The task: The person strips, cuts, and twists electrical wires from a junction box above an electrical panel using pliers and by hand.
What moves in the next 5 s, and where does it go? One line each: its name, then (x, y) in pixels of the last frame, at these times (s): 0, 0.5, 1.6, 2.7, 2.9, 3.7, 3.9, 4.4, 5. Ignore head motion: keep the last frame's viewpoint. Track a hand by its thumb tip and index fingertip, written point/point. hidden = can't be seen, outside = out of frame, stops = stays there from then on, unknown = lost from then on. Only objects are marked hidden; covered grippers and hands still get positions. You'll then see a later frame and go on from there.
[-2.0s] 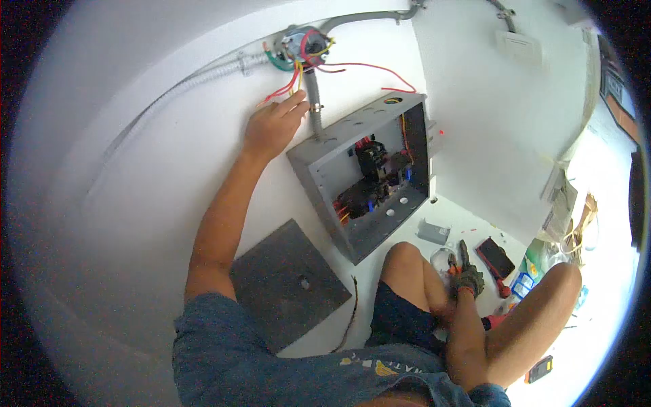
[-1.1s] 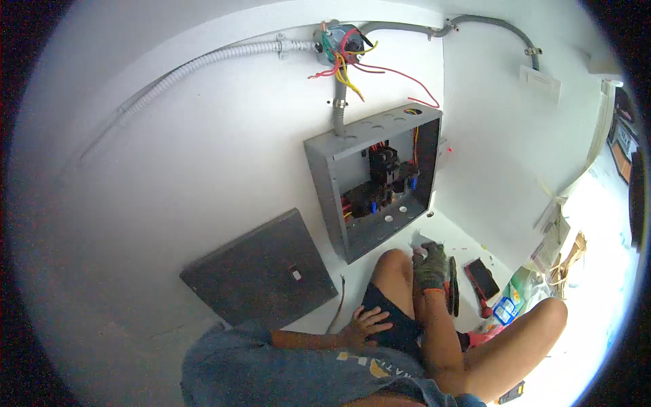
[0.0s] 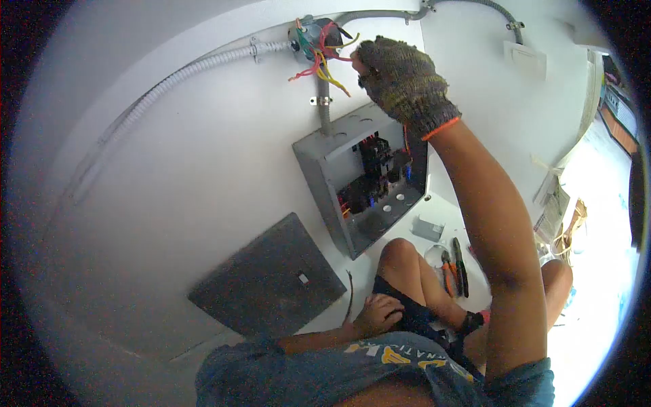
black lineman's pliers: (459, 264) (459, 256) (406, 294) (360, 155) (353, 139) (341, 125) (339, 125) (313, 122) (313, 122)
orange-handled cutting pliers: (448, 269) (448, 269) (447, 267) (389, 94) (384, 86) (381, 83) (381, 81) (366, 72) (353, 50)
short red wire: (344, 59) hidden (349, 63) (349, 63) (349, 63) (342, 60) (343, 61) (332, 51) (337, 56)
left hand: (398, 321)/(403, 308) (425, 289)/(424, 282) (399, 322)/(405, 310) (367, 222)/(367, 193) (366, 203)/(367, 167) (354, 181)/(359, 145) (348, 181)/(354, 144) (321, 177)/(326, 150) (310, 174)/(302, 159)
right hand: (363, 65)/(365, 57) (446, 264)/(467, 259) (444, 270)/(450, 268) (406, 123)/(397, 84) (401, 119)/(400, 90) (406, 119)/(392, 78) (408, 112)/(393, 72) (405, 98)/(394, 75) (387, 50)/(365, 31)

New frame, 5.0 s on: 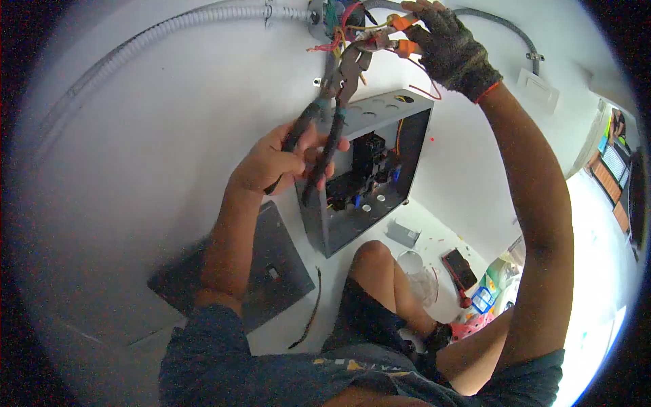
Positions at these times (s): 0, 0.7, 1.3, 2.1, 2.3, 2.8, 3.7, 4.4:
black lineman's pliers: (332, 106) (326, 109) (356, 116) (361, 104) (360, 124) (382, 321) (369, 331) (369, 331)
orange-handled cutting pliers: (403, 36) (405, 51) (398, 84) (431, 84) (463, 119) (416, 282) (420, 288) (420, 288)
short red wire: (358, 40) (354, 46) (358, 50) (362, 39) (370, 57) (370, 57) (372, 39) (377, 42)
twisted bunch of red wires: (322, 48) (322, 48) (322, 48) (322, 48) (322, 48) (322, 48) (364, 39) (381, 33)
left hand: (308, 166)/(302, 147) (289, 169)/(296, 145) (350, 182)/(353, 155) (354, 170)/(354, 145) (352, 194)/(373, 152) (357, 329)/(368, 322) (359, 42)/(364, 25) (380, 42)/(386, 28)
right hand: (416, 46)/(401, 21) (424, 63)/(410, 31) (399, 114)/(398, 92) (389, 91)/(399, 81) (436, 136)/(443, 121) (420, 264)/(430, 264) (370, 45)/(375, 35) (393, 65)/(385, 41)

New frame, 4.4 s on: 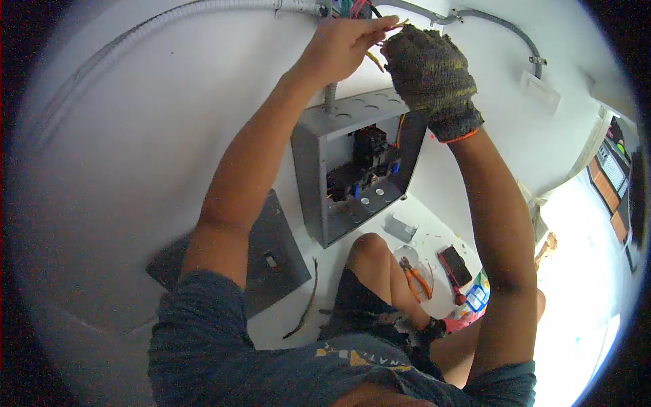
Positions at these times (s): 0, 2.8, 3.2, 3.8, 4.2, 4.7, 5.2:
black lineman's pliers: (362, 316) hidden (379, 284) (368, 289) (446, 165) (460, 72) (455, 64)
twisted bunch of red wires: (388, 28) hidden hidden (387, 35) (386, 42) stops

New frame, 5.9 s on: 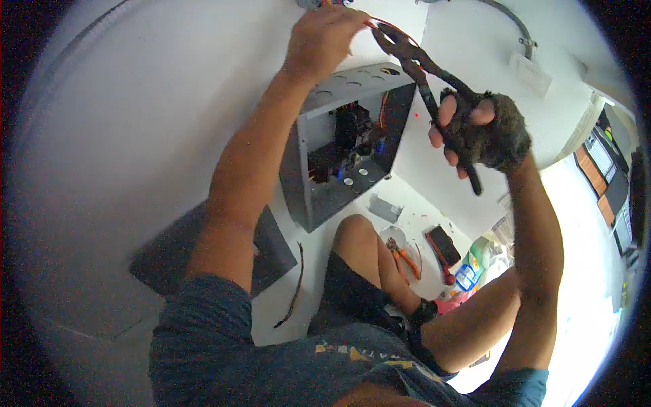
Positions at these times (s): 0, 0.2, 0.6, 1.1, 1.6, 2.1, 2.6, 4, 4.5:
black lineman's pliers: (432, 81) (427, 80) (467, 47) (450, 37) (436, 60) (455, 33) (426, 73) (451, 25) (441, 181)
short red wire: (370, 24) (372, 19) (374, 16) (373, 17) (368, 15) (368, 10) (370, 17) hidden hidden
twisted bunch of red wires: (370, 24) (372, 19) (374, 16) (373, 17) (368, 15) (368, 10) (370, 17) hidden hidden
left hand: (358, 25)/(363, 16) (365, 24)/(366, 16) (368, 20)/(367, 11) (366, 22)/(365, 12) (361, 16)/(362, 7) (363, 14)/(362, 7) (359, 12)/(360, 4) (351, 10)/(350, 8) (369, 19)/(362, 2)
right hand: (483, 116)/(436, 120) (458, 148)/(432, 121) (501, 90)/(492, 43) (488, 64)/(475, 26) (462, 120)/(445, 87) (492, 58)/(480, 17) (460, 119)/(449, 108) (491, 47)/(474, 16) (428, 198)/(426, 188)

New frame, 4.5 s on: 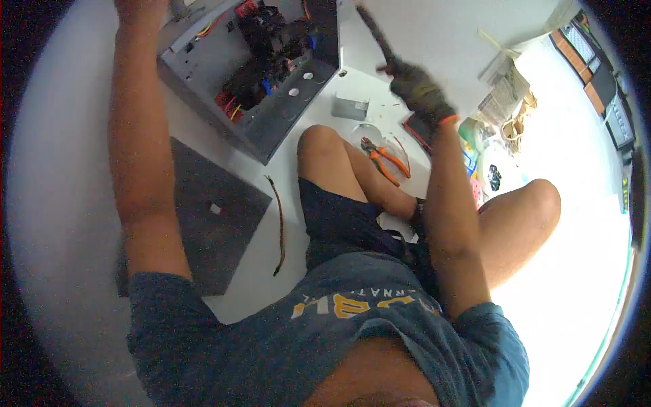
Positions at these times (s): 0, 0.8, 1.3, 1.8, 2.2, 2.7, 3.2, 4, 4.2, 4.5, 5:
black lineman's pliers: (388, 54) (398, 135) (411, 141) stops
orange-handled cutting pliers: (380, 158) (380, 158) (380, 158) (380, 158) (380, 158) (380, 158) (380, 158) (380, 158) (380, 158) (377, 154) (367, 33)
right hand: (387, 84)/(382, 72) (386, 147)/(395, 124) (369, 144)/(388, 115) (370, 147)/(389, 121) outside outside outside outside unknown

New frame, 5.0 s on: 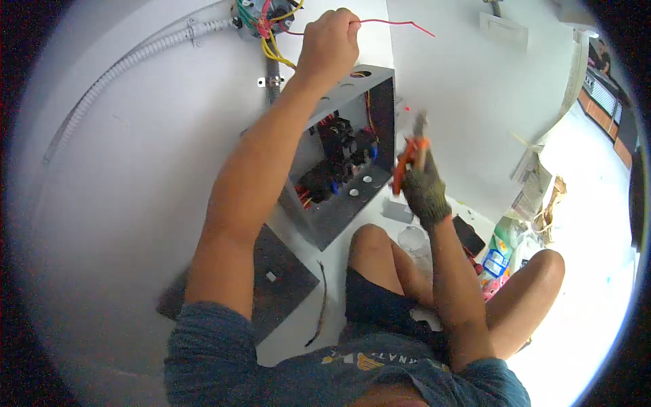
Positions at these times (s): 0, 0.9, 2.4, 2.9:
orange-handled cutting pliers: (415, 153) (385, 53) (417, 242) (413, 250)
long red wire: (364, 21) (362, 20) (328, 28) (328, 28)
left hand: (358, 23)/(355, 22) (357, 23)/(354, 22) (407, 213)/(402, 209) (529, 301)/(554, 247)
right hand: (401, 166)/(408, 148) (379, 79)/(369, 61) (415, 238)/(427, 234) (415, 251)/(424, 250)

